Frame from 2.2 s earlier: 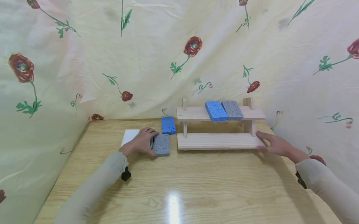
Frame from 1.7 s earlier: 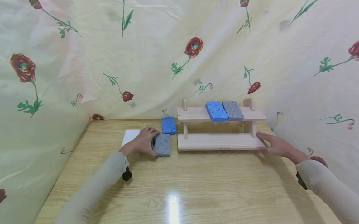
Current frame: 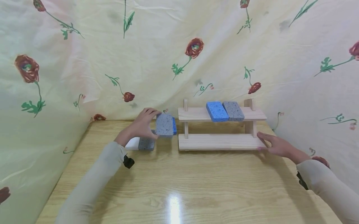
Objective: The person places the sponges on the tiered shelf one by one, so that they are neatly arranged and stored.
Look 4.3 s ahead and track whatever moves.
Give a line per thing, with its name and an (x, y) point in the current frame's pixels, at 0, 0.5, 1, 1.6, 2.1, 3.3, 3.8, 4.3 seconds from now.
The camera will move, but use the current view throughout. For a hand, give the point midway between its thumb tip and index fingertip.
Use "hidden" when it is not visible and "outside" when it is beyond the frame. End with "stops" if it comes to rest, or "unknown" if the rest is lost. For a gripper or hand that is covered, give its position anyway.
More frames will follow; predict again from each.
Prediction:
gray speckled sponge: (165, 125) (170, 119) (176, 116) (185, 114) (191, 112) (198, 111) stops
left hand: (166, 124) (172, 119) (177, 115) (186, 113) (193, 111) (200, 111) stops

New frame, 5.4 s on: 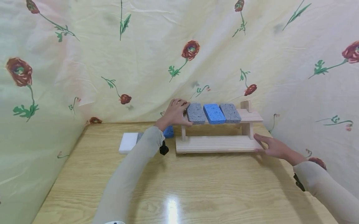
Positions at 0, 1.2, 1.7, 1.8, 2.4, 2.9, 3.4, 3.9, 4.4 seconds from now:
left hand: (197, 113) (197, 113) (196, 114) (195, 114) (185, 116) (173, 121) (163, 126) (155, 133) (150, 139)

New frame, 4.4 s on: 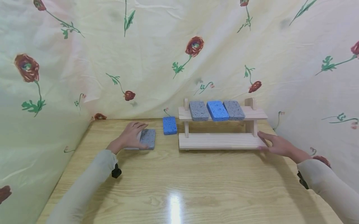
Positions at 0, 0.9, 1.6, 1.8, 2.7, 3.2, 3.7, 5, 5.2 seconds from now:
gray speckled sponge: (148, 139) (148, 139) (148, 139) (148, 139) (148, 139) (148, 139) (149, 138) (163, 134) (165, 135)
left hand: (154, 136) (150, 138) (150, 139) (150, 139) (151, 139) (152, 139) (152, 138) (165, 134) (168, 134)

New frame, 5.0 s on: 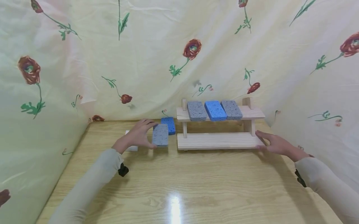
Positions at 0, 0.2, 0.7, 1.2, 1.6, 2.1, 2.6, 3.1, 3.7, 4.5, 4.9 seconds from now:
gray speckled sponge: (160, 135) (163, 135) (169, 135) (178, 135) (184, 136) (191, 136) (201, 137) (210, 138) (219, 138) (228, 139) (230, 138)
left hand: (163, 135) (166, 135) (172, 135) (180, 135) (186, 136) (193, 136) (203, 137) (212, 139) (221, 139) (229, 140) (232, 139)

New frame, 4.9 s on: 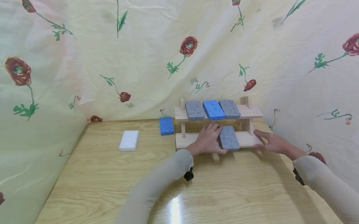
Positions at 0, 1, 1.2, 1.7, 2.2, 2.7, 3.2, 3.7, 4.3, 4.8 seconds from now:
left hand: (231, 139) (236, 138) (236, 139) (237, 139) (238, 139) (237, 140) (236, 142) (233, 145) (225, 141) (212, 132)

